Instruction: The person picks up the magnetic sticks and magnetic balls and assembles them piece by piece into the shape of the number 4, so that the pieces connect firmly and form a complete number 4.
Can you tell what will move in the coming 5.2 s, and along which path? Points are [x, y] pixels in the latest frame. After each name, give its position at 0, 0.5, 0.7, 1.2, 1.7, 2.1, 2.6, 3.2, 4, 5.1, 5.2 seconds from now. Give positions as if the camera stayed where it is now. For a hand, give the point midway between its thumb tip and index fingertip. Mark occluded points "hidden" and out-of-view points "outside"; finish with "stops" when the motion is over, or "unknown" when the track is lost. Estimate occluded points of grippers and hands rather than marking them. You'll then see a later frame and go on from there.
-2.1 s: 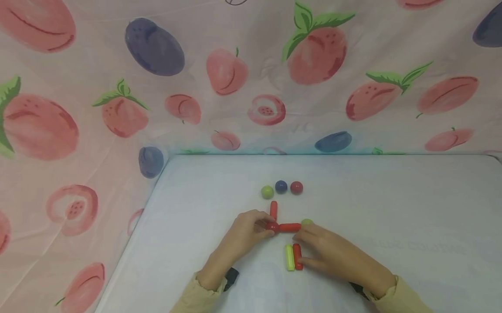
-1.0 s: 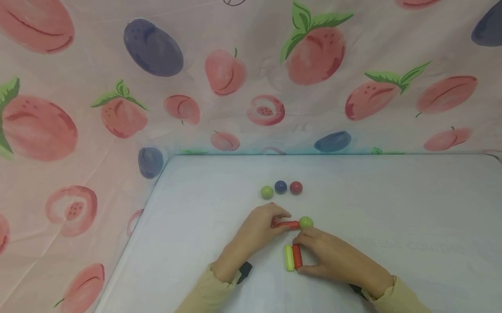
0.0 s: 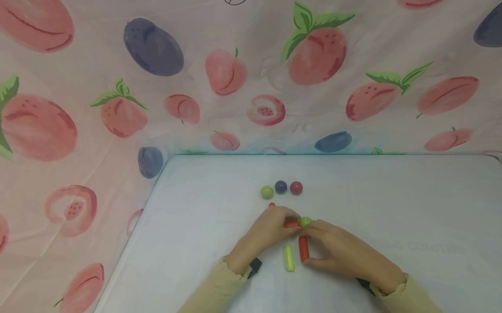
red magnetic stick: [304, 249] [308, 240] [310, 233] [310, 218] [307, 212] [307, 213] [305, 214] [306, 215] [303, 213] stops
green magnetic ball: [306, 223] [304, 223] [304, 227] stops
left hand: [301, 224] [303, 225] [303, 227] [303, 230] [302, 231] [302, 230] [302, 231] [299, 229] [293, 225] [277, 227] [276, 228]
right hand: [302, 248] [308, 241] [310, 235] [311, 220] [309, 214] [308, 214] [308, 215] [307, 216] [305, 219] [304, 230] [304, 231]

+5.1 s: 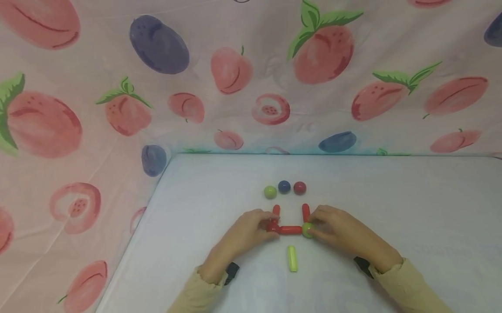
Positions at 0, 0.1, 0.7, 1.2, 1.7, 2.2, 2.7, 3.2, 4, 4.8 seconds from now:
red magnetic ball: [300, 188] [300, 188] [300, 188] [300, 188] [300, 188] [300, 188] [299, 188] [300, 191] [300, 190] [290, 190]
left hand: [280, 227] [280, 228] [280, 230] [281, 232] [281, 234] stops
right hand: [308, 231] [308, 231] [309, 233] [308, 225] [306, 202] [304, 192] [300, 192] [299, 193] [299, 193] [290, 193]

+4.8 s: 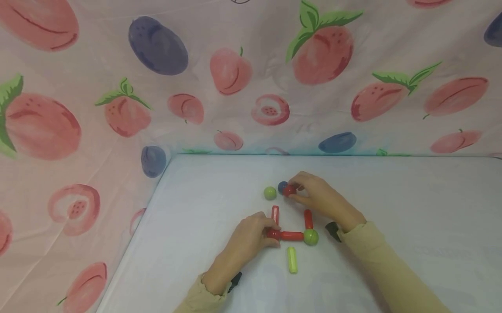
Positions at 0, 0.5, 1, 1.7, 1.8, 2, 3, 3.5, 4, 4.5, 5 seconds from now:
red magnetic ball: [289, 190] [283, 194] [279, 198] [276, 199] [276, 199] [276, 199] [274, 202] stops
left hand: [281, 238] [282, 239] [281, 239] [281, 239] [281, 239] [281, 239] [282, 238] [282, 236] [282, 232] [294, 233] [302, 235]
right hand: [289, 194] [281, 199] [278, 203] [276, 202] [276, 202] [276, 202] [277, 205] [282, 199] [283, 195] stops

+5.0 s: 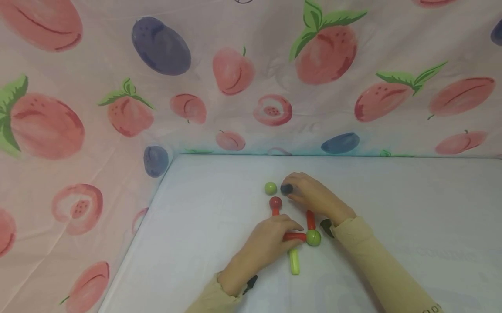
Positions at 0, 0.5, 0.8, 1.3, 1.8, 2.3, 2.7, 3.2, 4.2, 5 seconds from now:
red magnetic ball: [275, 203] [275, 203] [275, 203] [275, 203] [275, 203] [275, 203] [275, 203] [276, 202] [282, 198] [283, 196]
blue magnetic ball: [287, 189] [290, 191] [293, 191] [297, 191] [302, 193] [304, 196] [306, 198] [307, 201] [314, 200] [315, 198]
red magnetic stick: [295, 237] [295, 237] [295, 237] [295, 237] [295, 237] [295, 237] [295, 237] [301, 235] [303, 231] [303, 228]
left hand: [304, 236] [310, 237] [312, 237] [315, 236] [314, 239] [314, 238] [314, 238] [314, 237] [316, 234] [316, 230]
right hand: [287, 193] [290, 194] [293, 193] [298, 193] [303, 195] [306, 197] [307, 199] [309, 202] [315, 200] [316, 198]

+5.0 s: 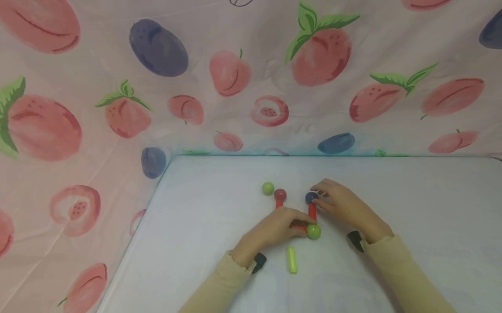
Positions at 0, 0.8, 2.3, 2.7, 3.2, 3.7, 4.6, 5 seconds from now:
right hand: [313, 197] [316, 210] [301, 247] [297, 256] [294, 259] [294, 260] [295, 261] [300, 253]

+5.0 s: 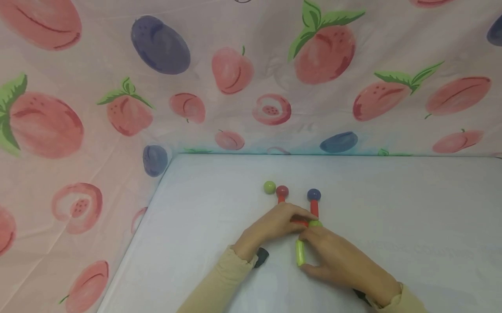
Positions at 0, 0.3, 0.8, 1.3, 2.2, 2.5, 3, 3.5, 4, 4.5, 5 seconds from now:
yellow-green magnetic stick: [300, 253] [305, 248] [312, 246] [315, 246] [316, 246] [316, 246] [315, 246] [315, 247] [314, 250] [315, 253] [315, 254]
green magnetic ball: [315, 224] [315, 224] [315, 224] [315, 224] [315, 224] [315, 224] [314, 226] [314, 228] [315, 230] [316, 233] [315, 235]
left hand: [312, 224] [314, 225] [314, 225] [314, 226] [314, 225] [314, 225] [313, 226] [314, 227] [316, 229] stops
right hand: [302, 252] [306, 247] [312, 245] [315, 246] [316, 247] [315, 247] [317, 237] [316, 220] [309, 205] [301, 195] [292, 191]

